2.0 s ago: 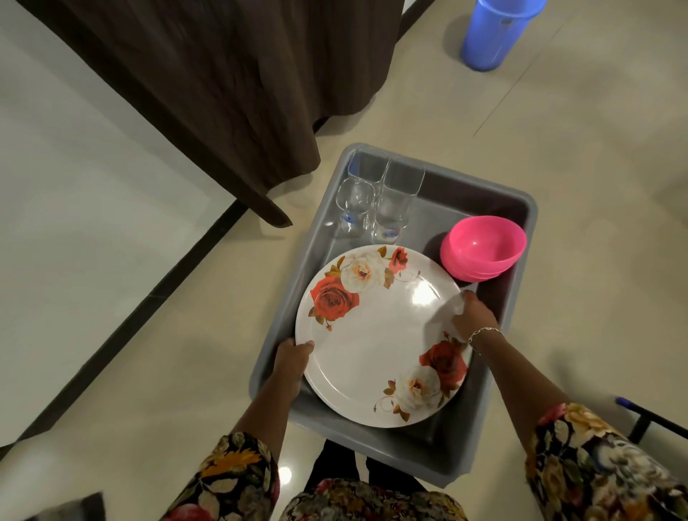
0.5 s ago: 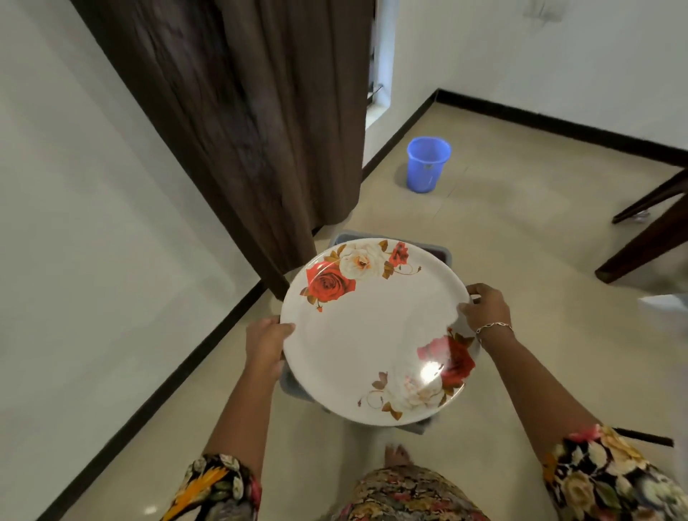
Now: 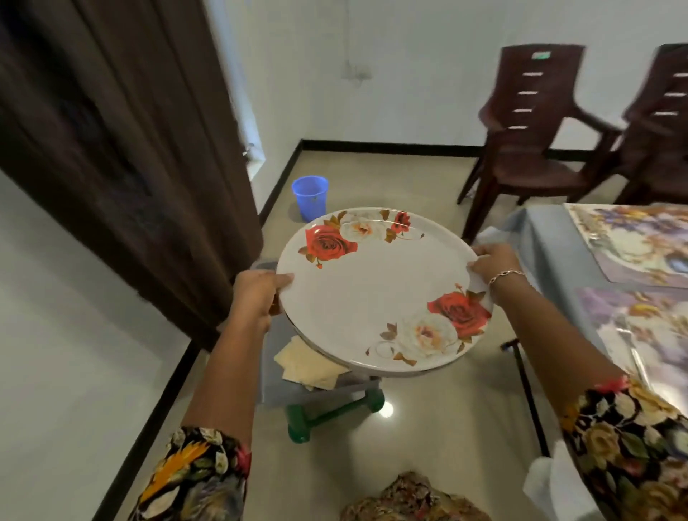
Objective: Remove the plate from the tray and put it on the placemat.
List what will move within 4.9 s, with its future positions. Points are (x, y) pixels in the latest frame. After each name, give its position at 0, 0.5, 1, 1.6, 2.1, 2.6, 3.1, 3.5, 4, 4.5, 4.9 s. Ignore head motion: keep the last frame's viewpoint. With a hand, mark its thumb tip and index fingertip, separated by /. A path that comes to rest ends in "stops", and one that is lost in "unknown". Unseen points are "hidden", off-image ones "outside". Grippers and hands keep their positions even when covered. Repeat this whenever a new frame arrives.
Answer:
white plate with red roses: (384, 290) (637, 352) outside outside outside outside outside outside outside outside outside
left hand: (293, 275)/(293, 277) (530, 304)/(534, 302) outside (667, 335)/(675, 326) (678, 349)/outside (643, 344)/(644, 342) (642, 347)/(627, 347) (645, 339)/(627, 341) (679, 297)/(685, 306) outside outside
right hand: (472, 266)/(464, 257) outside outside outside outside outside outside outside outside outside outside

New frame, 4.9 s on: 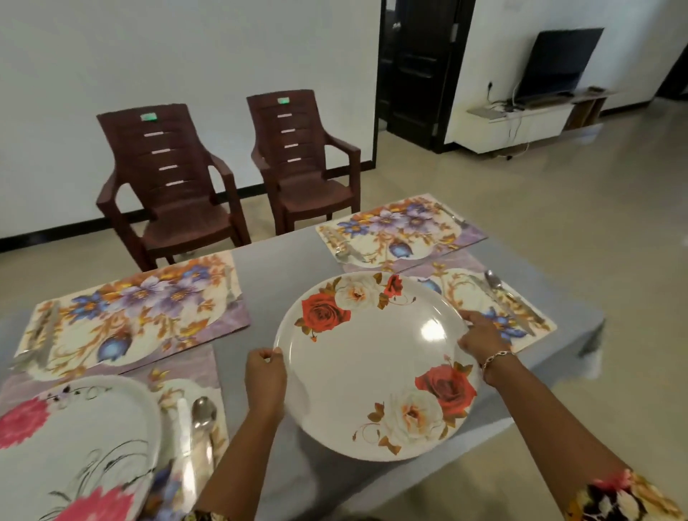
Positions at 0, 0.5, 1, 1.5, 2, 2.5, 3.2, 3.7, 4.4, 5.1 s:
white plate with red roses: (377, 365) (435, 322) (443, 322) (440, 324) (424, 306) stops
white plate with pink flowers and black swirls: (70, 457) (70, 457) (70, 457) (70, 457) (70, 457) (70, 457) (78, 477) (104, 476) (108, 482) (98, 477)
left hand: (273, 350)/(275, 355) (360, 323)/(365, 323) (373, 340)/(378, 335) (375, 346)/(386, 334) (376, 358)/(367, 353) (262, 496)/(258, 490) outside outside outside outside
right hand: (467, 340)/(456, 314) (501, 293)/(491, 269) (495, 292)/(481, 284) (485, 286)/(478, 284) (461, 289)/(448, 280) (339, 386)/(322, 385) (152, 409)/(142, 407) (154, 396)/(155, 395) (155, 399)/(165, 388) (121, 384)/(133, 390)

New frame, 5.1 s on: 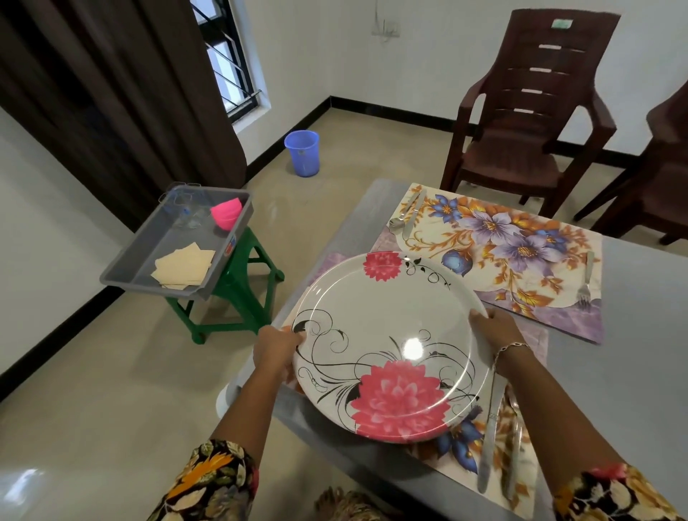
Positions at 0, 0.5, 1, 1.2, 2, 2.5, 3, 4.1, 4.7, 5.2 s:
white plate with pink flowers and black swirls: (392, 346) (334, 318) (211, 295) (203, 275) (287, 205) (365, 188) (424, 173) (467, 159) (468, 171) (487, 215)
left hand: (306, 334)/(294, 341) (228, 319)/(233, 305) (69, 290)/(88, 277) (68, 263)/(87, 251) (229, 161)/(240, 152) (337, 135)/(347, 127) (419, 118)/(432, 116) (508, 132)/(515, 128) (534, 156)/(540, 157) (572, 215)/(585, 213)
right hand: (471, 310)/(469, 319) (411, 278)/(404, 273) (272, 260)/(272, 259) (259, 241)/(265, 240) (334, 200)/(343, 200) (403, 204)/(416, 208) (453, 192)/(465, 201) (440, 172)/(446, 184) (418, 170)/(417, 184) (429, 211)/(434, 203)

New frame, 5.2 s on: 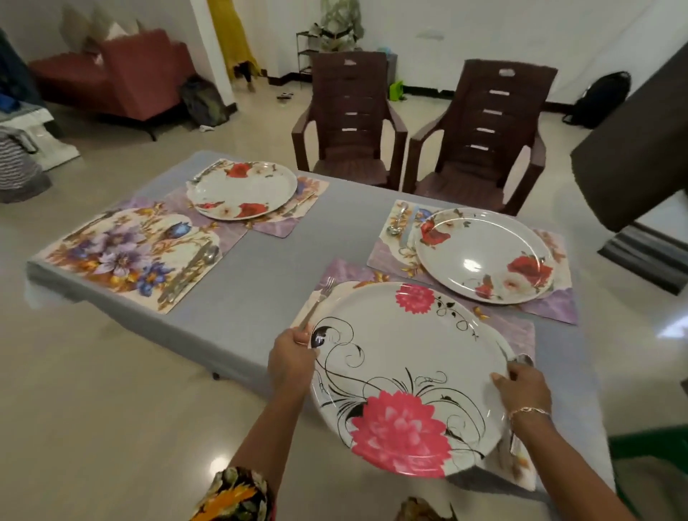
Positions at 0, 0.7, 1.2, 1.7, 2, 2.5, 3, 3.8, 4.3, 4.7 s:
white plate with pink flowers and black swirls: (409, 378) (399, 364) (398, 360) (402, 356) (399, 336) (281, 311) (159, 284) (145, 256) (152, 258) (151, 257)
left hand: (317, 350)/(309, 341) (317, 333)/(313, 326) (319, 318)/(310, 317) (321, 319)/(309, 317) (316, 310)/(310, 315) (185, 295)/(179, 290) (47, 275)/(39, 266) (62, 243)/(63, 237) (72, 236)/(82, 233) (71, 237)/(79, 236)
right hand: (491, 378)/(491, 381) (478, 370)/(485, 365) (473, 367)/(490, 355) (478, 356)/(489, 348) (474, 328)/(481, 317) (339, 295)/(345, 286) (208, 258)/(215, 254) (182, 248)/(184, 245) (189, 255)/(200, 248) (182, 253)/(198, 246)

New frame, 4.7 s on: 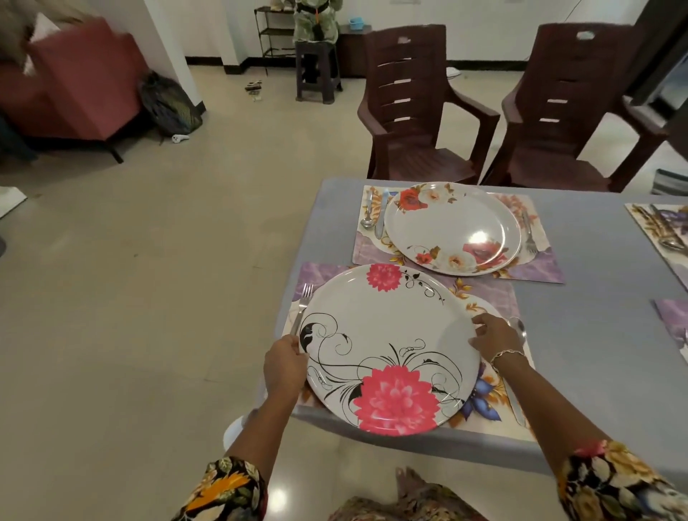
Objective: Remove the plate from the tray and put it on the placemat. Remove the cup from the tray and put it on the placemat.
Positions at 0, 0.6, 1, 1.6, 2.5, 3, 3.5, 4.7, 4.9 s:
white plate with pink flowers and black swirls: (389, 348) (388, 334) stops
left hand: (297, 356)/(301, 350) (453, 429)/(460, 404) outside outside outside outside outside outside outside
right hand: (472, 340)/(473, 323) (563, 457)/(547, 434) outside outside outside outside outside outside outside

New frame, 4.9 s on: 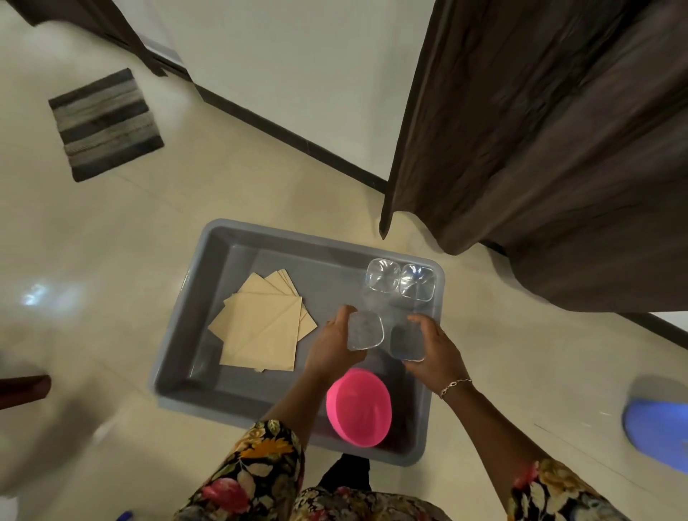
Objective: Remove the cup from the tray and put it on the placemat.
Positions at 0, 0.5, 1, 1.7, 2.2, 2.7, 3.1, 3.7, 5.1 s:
clear glass cup: (407, 341) (425, 370) outside hidden hidden hidden hidden hidden hidden
clear glass cup: (364, 330) (312, 390) outside hidden hidden hidden hidden hidden hidden
left hand: (366, 349)/(355, 315) (365, 454)/(300, 395) unknown
right hand: (403, 360)/(408, 317) (406, 440)/(429, 353) outside unknown

